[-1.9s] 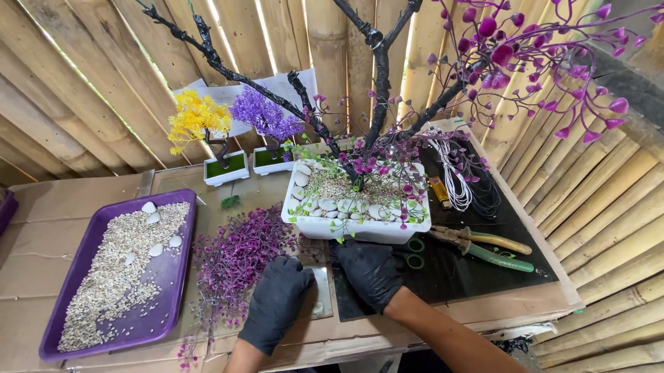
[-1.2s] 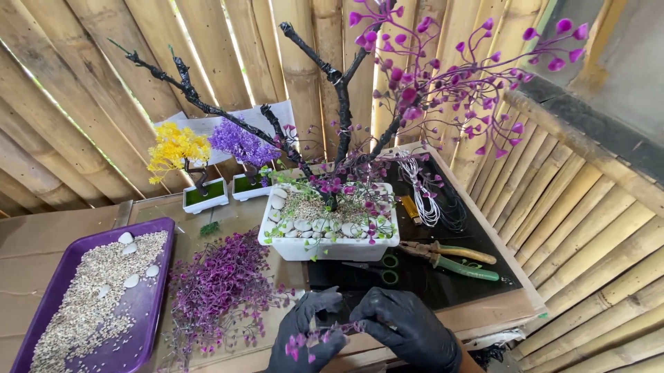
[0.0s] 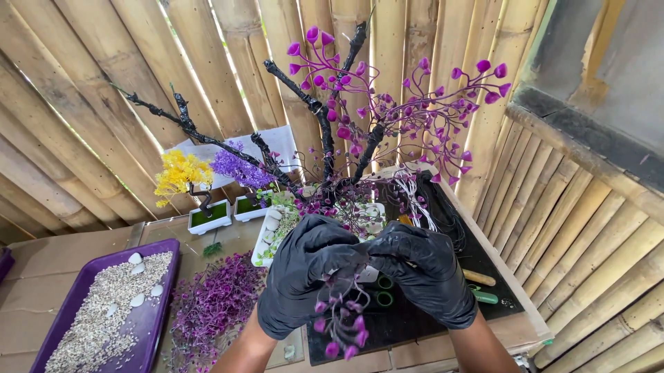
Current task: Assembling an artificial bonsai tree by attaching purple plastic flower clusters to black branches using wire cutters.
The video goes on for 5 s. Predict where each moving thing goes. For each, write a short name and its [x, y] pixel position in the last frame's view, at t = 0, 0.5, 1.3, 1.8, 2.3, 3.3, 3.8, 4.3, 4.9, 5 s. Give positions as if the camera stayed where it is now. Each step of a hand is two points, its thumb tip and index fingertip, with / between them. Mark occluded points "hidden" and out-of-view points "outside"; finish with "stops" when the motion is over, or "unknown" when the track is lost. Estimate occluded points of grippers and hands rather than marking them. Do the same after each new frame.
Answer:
purple plastic flower sprig: [342, 311] [342, 221] [354, 215] [366, 218] [367, 217] [350, 215] [346, 211] stops
left hand: [361, 263]/[365, 251] [353, 177]/[356, 166] [350, 174]/[344, 157] [362, 183]/[360, 161] [366, 203]/[360, 164] [265, 242]/[267, 218] [258, 264]/[257, 241] [258, 270]/[255, 248] [263, 277]/[260, 255] [263, 278]/[260, 256]
right hand: [373, 257]/[370, 245] [385, 165]/[391, 153] [378, 157]/[378, 147] [369, 160]/[373, 143] [383, 162]/[389, 147] [388, 170]/[353, 153] [396, 157]/[344, 149] [379, 166]/[360, 149] [362, 157]/[368, 153] [365, 155]/[372, 153]

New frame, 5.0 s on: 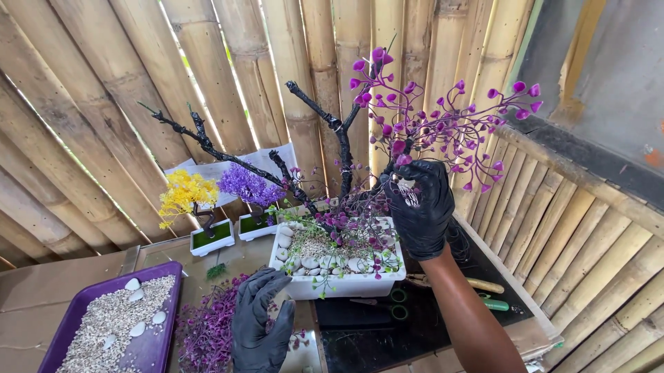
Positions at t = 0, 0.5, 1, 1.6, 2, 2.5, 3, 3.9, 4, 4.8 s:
purple plastic flower sprig: [368, 228] [368, 228] [371, 226] [401, 220] [413, 218] [424, 212] [427, 221] [421, 226] stops
left hand: [288, 300]/[285, 278] [288, 282]/[288, 260] [373, 174]/[374, 160] [389, 173]/[384, 164] [389, 172]/[384, 163] [389, 173]/[384, 162] [317, 202]/[317, 186] [284, 288]/[270, 270] [283, 286]/[270, 272] [277, 275]/[276, 266]
right hand: [394, 172]/[403, 170] [395, 173]/[402, 168] [386, 167]/[397, 169] [382, 181]/[395, 181] [384, 177]/[398, 173] [393, 167]/[403, 157] [439, 212]/[446, 202] [407, 278]/[402, 258] [407, 276]/[402, 257] [398, 278]/[402, 265]

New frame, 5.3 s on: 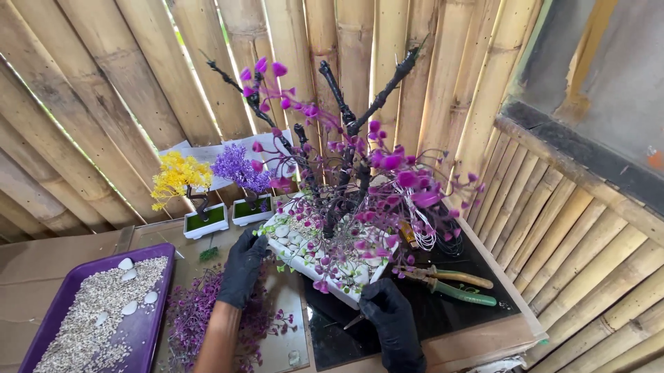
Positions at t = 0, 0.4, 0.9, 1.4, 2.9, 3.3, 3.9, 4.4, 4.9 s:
left hand: [265, 236]/[269, 225] [272, 225]/[275, 218] [271, 218]/[273, 210] [273, 275]/[275, 272] [321, 289]/[324, 295] [323, 297]/[320, 295] [319, 302]/[313, 297] [293, 282]/[302, 293] [290, 284]/[295, 279]
right hand: [363, 304]/[366, 297] [348, 303]/[355, 301] [325, 315]/[335, 311] [428, 250]/[421, 252] [359, 201]/[351, 193] [351, 185]/[341, 181] [336, 179]/[337, 186] [351, 181]/[348, 182] [411, 233]/[406, 225]

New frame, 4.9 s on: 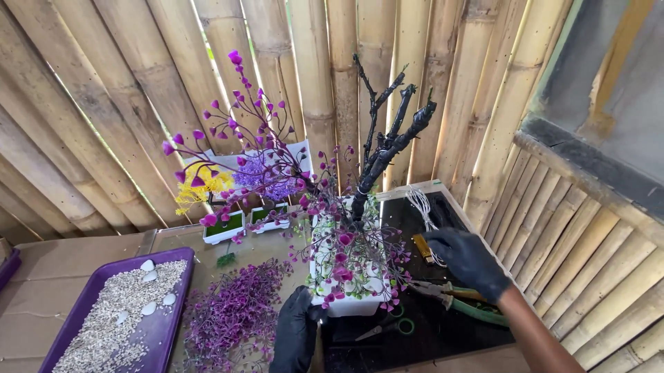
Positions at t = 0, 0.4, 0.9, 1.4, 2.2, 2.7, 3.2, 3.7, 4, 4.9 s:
artificial bonsai tree in white pot: [351, 228] [349, 230] [348, 231] [350, 226] [349, 228] [363, 220] [341, 218] [346, 217] [347, 216] [341, 218]
left hand: [305, 291]/[310, 286] [307, 291]/[317, 289] [305, 290]/[317, 314] [328, 301]/[349, 317] [301, 277]/[315, 288] [304, 257]/[314, 273] [285, 253]/[293, 253] [275, 238]/[287, 239] [277, 233]/[285, 227] [277, 230]/[284, 236]
right hand: [428, 245]/[423, 237] [387, 312]/[393, 301] [418, 269]/[416, 271] [375, 197]/[372, 195] [397, 203]/[397, 205] [405, 211]/[398, 206] [399, 210]/[396, 211] [406, 219]/[402, 217] [409, 225]/[404, 220] [418, 230]/[413, 220]

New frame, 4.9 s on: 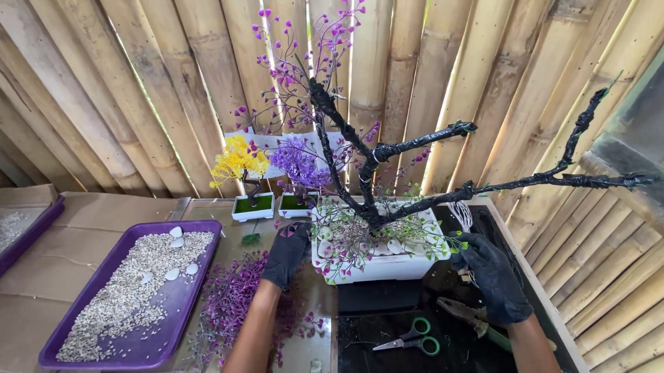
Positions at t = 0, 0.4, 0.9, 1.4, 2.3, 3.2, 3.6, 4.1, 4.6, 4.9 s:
purple plastic flower sprig: hidden hidden hidden hidden hidden hidden hidden hidden [261, 289] [246, 312]
left hand: [307, 222]/[314, 229] [310, 226]/[313, 234] [308, 226]/[311, 228] [306, 226]/[313, 231] [279, 310]/[272, 306] [277, 340]/[276, 330] [297, 340]/[296, 324] [278, 273]/[273, 266] [252, 276]/[250, 268] [218, 318]/[214, 318]
right hand: [463, 248]/[457, 236] [455, 253]/[452, 237] [459, 254]/[458, 240] [472, 248]/[467, 236] [471, 253]/[472, 240] [381, 353]/[375, 342] [308, 336]/[312, 331] [314, 333]/[315, 332] [315, 329]/[321, 328] [309, 328]/[310, 317]

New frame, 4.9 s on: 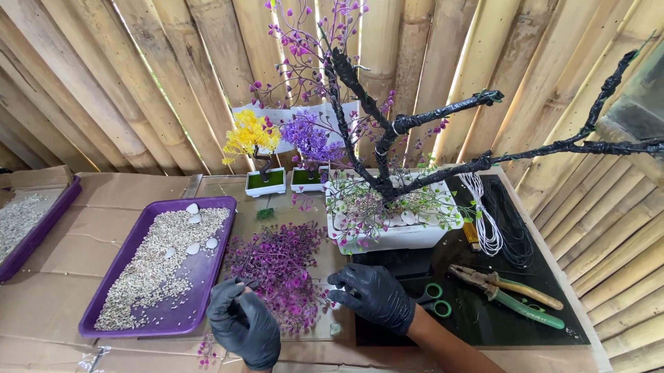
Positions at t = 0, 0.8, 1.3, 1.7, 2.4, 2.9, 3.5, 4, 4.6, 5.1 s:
purple plastic flower sprig: [272, 280] [285, 273] [306, 281] [333, 282] [333, 285] [329, 292] [332, 296] [327, 295] [321, 304] [317, 303]
left hand: [246, 286]/[243, 285] [236, 284]/[233, 286] [273, 296]/[265, 296] [309, 310]/[307, 310] [322, 313]/[324, 316] [321, 313]/[320, 313] [325, 314]/[322, 311] [320, 315]/[319, 310] [314, 320]/[313, 322] [325, 325]/[307, 314]
right hand: [332, 292]/[331, 282] [323, 298]/[327, 286] [343, 285]/[333, 268] [327, 297]/[329, 286] [350, 278]/[346, 258] [382, 165]/[396, 122] [376, 166]/[375, 146] [377, 158]/[376, 130] [378, 159]/[375, 131] [383, 154]/[377, 133]

